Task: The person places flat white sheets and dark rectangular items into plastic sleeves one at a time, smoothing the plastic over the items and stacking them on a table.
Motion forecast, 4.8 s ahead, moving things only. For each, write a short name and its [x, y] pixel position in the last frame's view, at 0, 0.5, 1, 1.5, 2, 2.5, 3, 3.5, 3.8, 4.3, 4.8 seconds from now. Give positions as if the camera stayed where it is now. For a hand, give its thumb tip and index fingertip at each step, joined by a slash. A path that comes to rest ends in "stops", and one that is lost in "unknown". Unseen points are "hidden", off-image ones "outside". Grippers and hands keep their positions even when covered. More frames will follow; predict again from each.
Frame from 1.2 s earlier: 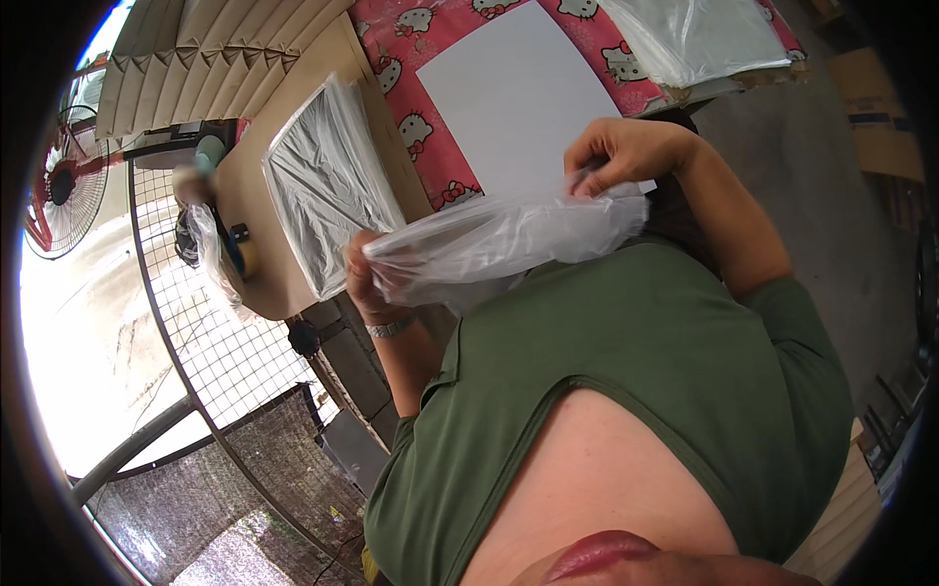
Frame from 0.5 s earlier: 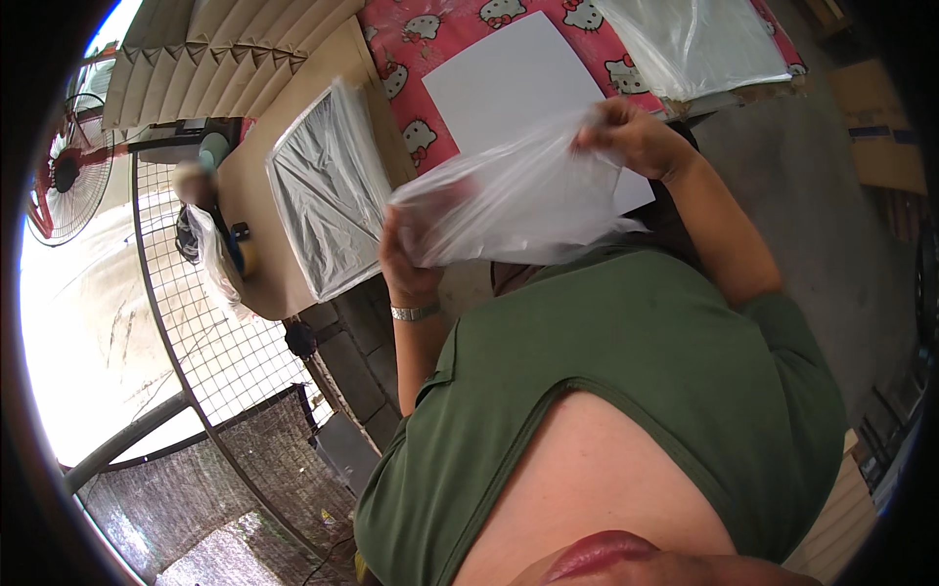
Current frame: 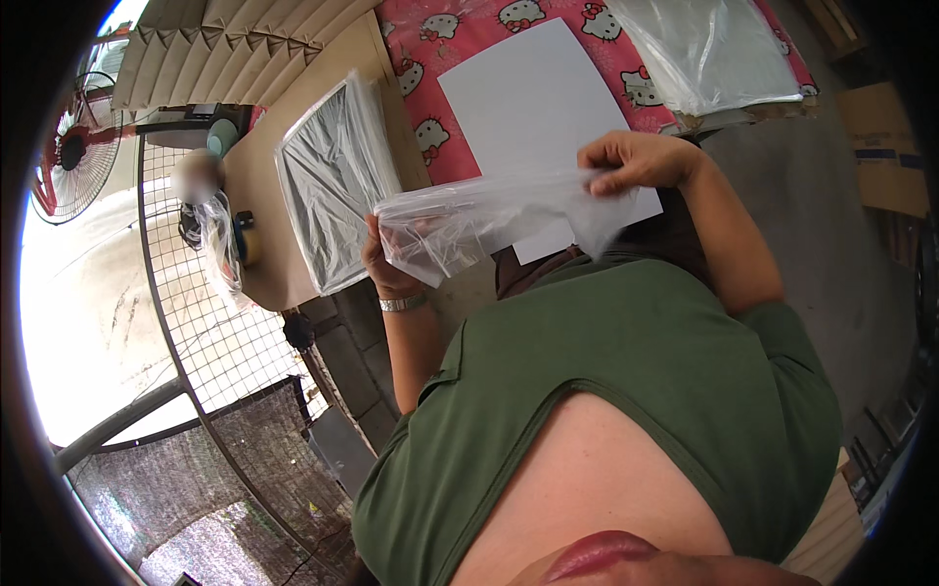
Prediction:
clear plastic sleeve: [496, 220] [521, 120] [507, 70] [454, 15] [554, 218] [535, 197] [548, 267] [580, 303] [556, 210] [493, 122] [472, 89]
stiff white sheet: [546, 135] [546, 135] [550, 137] [519, 93] [573, 204] [546, 181] [551, 249] [582, 295] [558, 218] [496, 179] [476, 94]
left hand: [368, 222]/[406, 204] [416, 138]/[438, 132] [441, 88]/[443, 93] [331, 72]/[338, 83] [330, 263]/[331, 284] [404, 213]/[409, 223] [454, 199]/[457, 204] [472, 250]/[445, 222] [440, 229]/[446, 196] [287, 202]/[302, 176] [361, 160]/[350, 147]
right hand: [591, 182]/[595, 180] [606, 71]/[585, 60] [562, 28]/[566, 23] outside [743, 146]/[712, 107] [663, 139]/[643, 117] [633, 139]/[627, 132] [684, 244]/[645, 172] [711, 207]/[675, 152] outside [601, 41]/[606, 33]

